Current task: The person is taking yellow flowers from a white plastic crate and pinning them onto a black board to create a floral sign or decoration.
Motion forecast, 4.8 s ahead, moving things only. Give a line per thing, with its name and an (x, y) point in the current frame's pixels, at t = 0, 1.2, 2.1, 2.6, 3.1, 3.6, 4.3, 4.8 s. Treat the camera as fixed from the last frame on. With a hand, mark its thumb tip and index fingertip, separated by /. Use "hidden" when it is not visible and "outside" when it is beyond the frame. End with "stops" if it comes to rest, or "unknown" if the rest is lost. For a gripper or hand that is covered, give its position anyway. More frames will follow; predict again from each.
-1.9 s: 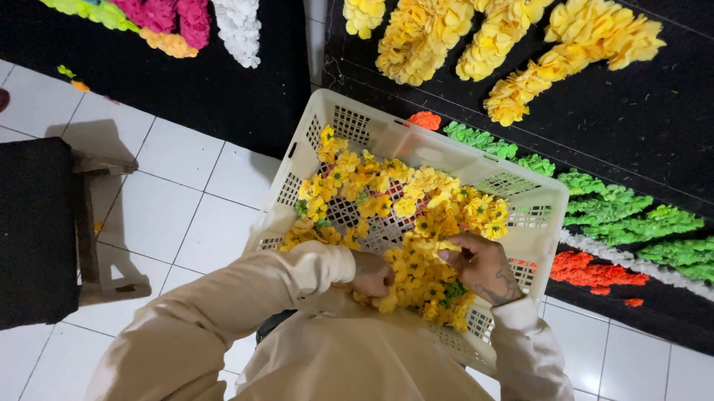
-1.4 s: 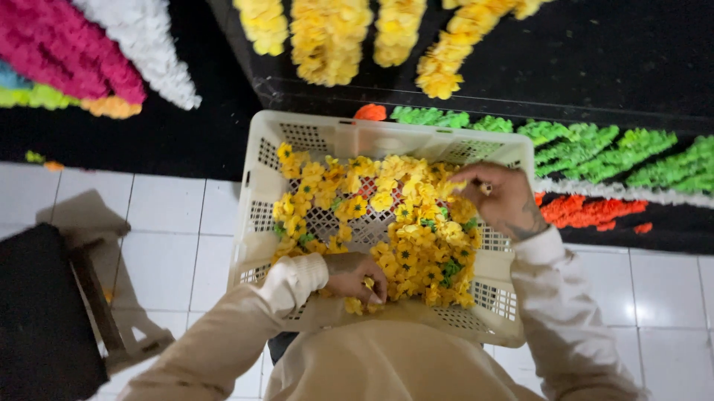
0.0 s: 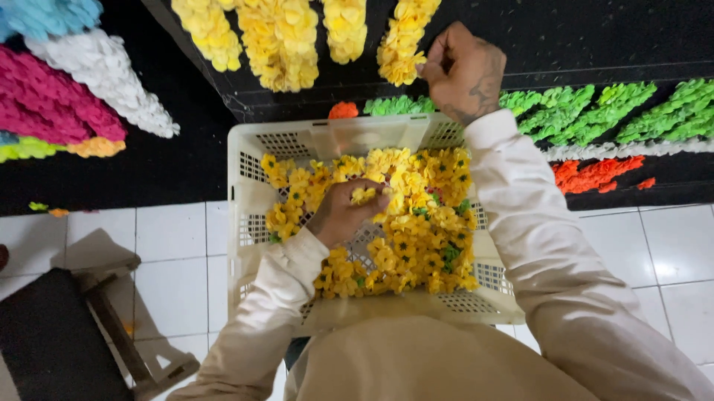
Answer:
yellow fabric flower: (363, 196) (422, 54) hidden hidden hidden hidden hidden hidden
yellow fabric flower: hidden (351, 162) (439, 48) (429, 48) hidden hidden hidden hidden
yellow fabric flower: hidden hidden (351, 164) (388, 114) (432, 58) hidden hidden hidden
left hand: (389, 199)/(388, 191) (367, 163)/(367, 149) (367, 155)/(370, 154) (375, 155)/(374, 162) (378, 160)/(382, 167) (375, 166)/(372, 159) (352, 161)/(366, 154) (366, 164)/(354, 141)
right hand: (419, 63)/(438, 60) (421, 50)/(449, 57) (437, 50)/(442, 44) (394, 149)/(395, 142) (438, 62)/(442, 64) (406, 82)/(437, 83) (443, 51)/(447, 43) (364, 183)/(378, 162)

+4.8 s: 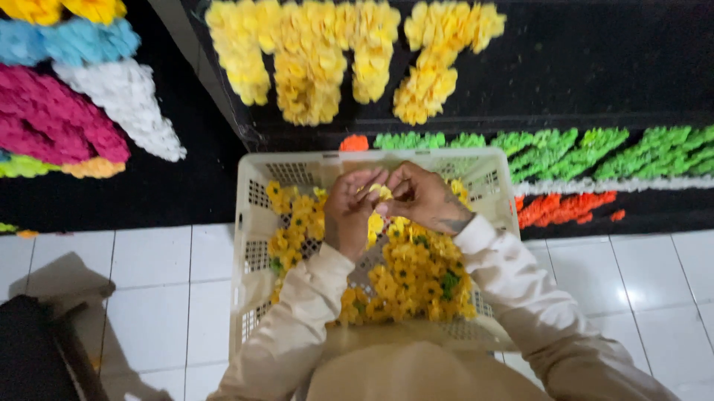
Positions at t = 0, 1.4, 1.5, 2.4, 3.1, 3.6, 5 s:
yellow fabric flower: (380, 193) (402, 210) (416, 195) (455, 60) hidden hidden hidden
yellow fabric flower: hidden (372, 209) (367, 201) (368, 198) (445, 122) (463, 55) hidden
left hand: (376, 191)/(365, 170) (393, 204)/(391, 198) (384, 195)/(379, 191) (383, 202)/(378, 190) (372, 186)/(367, 188) (363, 215)/(370, 186) (360, 199)/(369, 200)
right hand: (375, 209)/(388, 189) (399, 208)/(397, 199) (407, 198)/(409, 186) (452, 59)/(474, 68) (449, 120)/(450, 109) (455, 56)/(475, 60) (380, 205)/(374, 206)

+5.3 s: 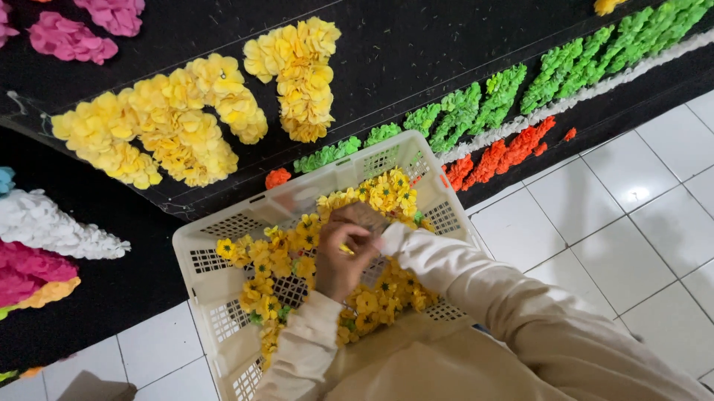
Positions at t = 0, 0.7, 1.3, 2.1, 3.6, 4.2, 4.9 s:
yellow fabric flower: hidden hidden (336, 67) (329, 26) hidden hidden hidden
yellow fabric flower: hidden hidden (337, 232) (335, 230) (347, 29) (337, 23) hidden
left hand: (386, 241)/(368, 233) (363, 225)/(355, 235) (340, 233)/(341, 234) (336, 232)/(328, 225) (356, 297)/(359, 285) (337, 176)/(341, 172) (321, 161)/(317, 154)
right hand: (331, 225)/(326, 225) (354, 188)/(351, 191) (339, 65)/(340, 56) (347, 30)/(335, 26) (342, 37)/(346, 28) (327, 29)/(347, 44) (351, 51)/(355, 44)

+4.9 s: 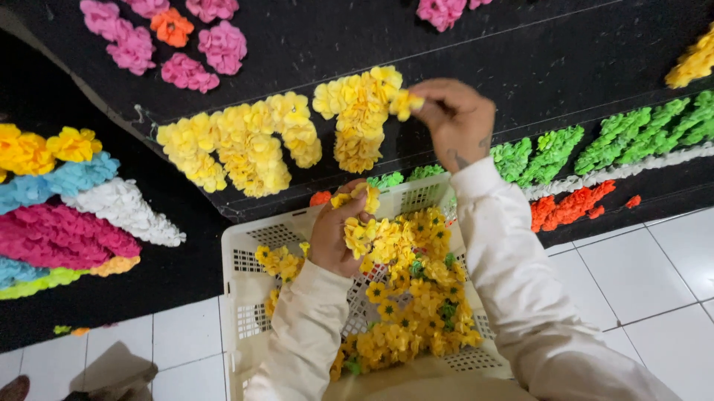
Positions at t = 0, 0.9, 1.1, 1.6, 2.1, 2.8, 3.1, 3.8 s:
yellow fabric flower: (404, 105) (397, 91) hidden hidden hidden hidden hidden hidden
yellow fabric flower: (369, 198) (355, 197) (360, 175) (410, 92) (410, 72) hidden hidden hidden
yellow fabric flower: hidden hidden hidden hidden (352, 220) (420, 87) (427, 68) (421, 72)
yellow fabric flower: hidden hidden hidden hidden hidden (359, 237) (345, 236) (392, 170)
left hand: (363, 194)/(361, 187) (352, 195)/(345, 187) (340, 187)/(339, 188) (352, 224)/(359, 211) (339, 205)/(358, 200) (354, 226)/(361, 213) (337, 221)/(345, 218) (333, 227)/(343, 214)
right hand: (408, 101)/(412, 97) (387, 97)/(412, 101) (368, 182)/(370, 165) (413, 89)/(415, 84) (404, 100)/(423, 100) (424, 82)/(427, 78) (420, 67)/(424, 74) (398, 167)/(394, 158)

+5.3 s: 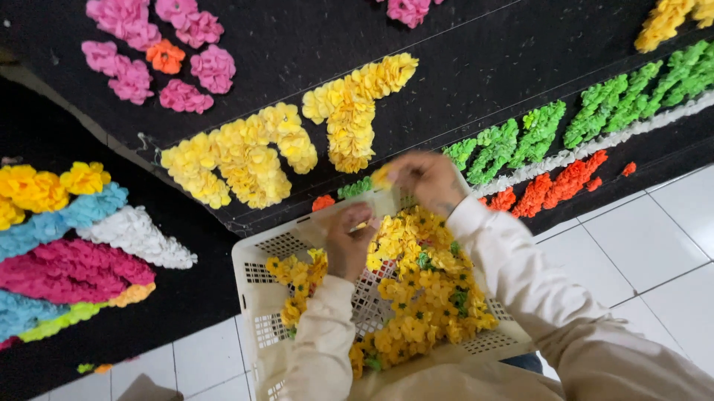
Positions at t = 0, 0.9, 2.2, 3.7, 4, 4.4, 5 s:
yellow fabric flower: (382, 176) (418, 52) hidden hidden hidden hidden hidden
yellow fabric flower: hidden hidden hidden (391, 177) (391, 159) (385, 149) (380, 149)
left hand: (384, 221)/(368, 205) (410, 262)/(403, 264) (357, 237)/(351, 224) (425, 278)/(405, 250) (434, 324)/(446, 311) (423, 319)/(443, 322) (364, 232)/(365, 233)
right hand: (392, 175)/(384, 172) (415, 58)/(418, 56) (388, 215)/(380, 207) (392, 170)/(388, 166) (395, 156)/(392, 153) (387, 148)/(390, 148) (372, 245)/(371, 233)

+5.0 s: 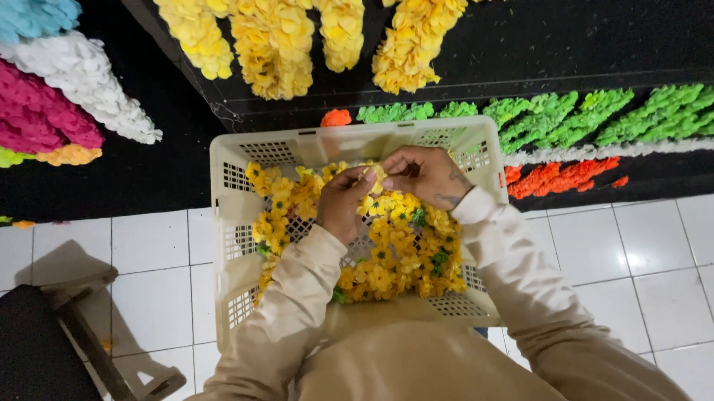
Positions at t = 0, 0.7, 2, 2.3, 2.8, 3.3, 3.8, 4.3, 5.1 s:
yellow fabric flower: (376, 176) (354, 169) (432, 79) (431, 90) (430, 69) (432, 72) hidden hidden hidden
yellow fabric flower: hidden hidden hidden hidden hidden (425, 133) (437, 78) (438, 70) (438, 70)
left hand: (372, 169)/(370, 170) (356, 167)/(350, 167) (362, 173)/(360, 180) (362, 174)/(362, 180) (368, 179)/(365, 176) (369, 180)/(375, 171) (374, 179)/(368, 172) (365, 174)/(359, 164) (372, 189)/(370, 174)
right hand: (380, 186)/(382, 173) (400, 203)/(394, 200) (430, 79)/(431, 73) (434, 89)/(439, 85) (435, 69)/(446, 73) (428, 128)/(424, 115) (443, 79)/(444, 72) (430, 74)/(455, 84) (455, 93)/(456, 91)

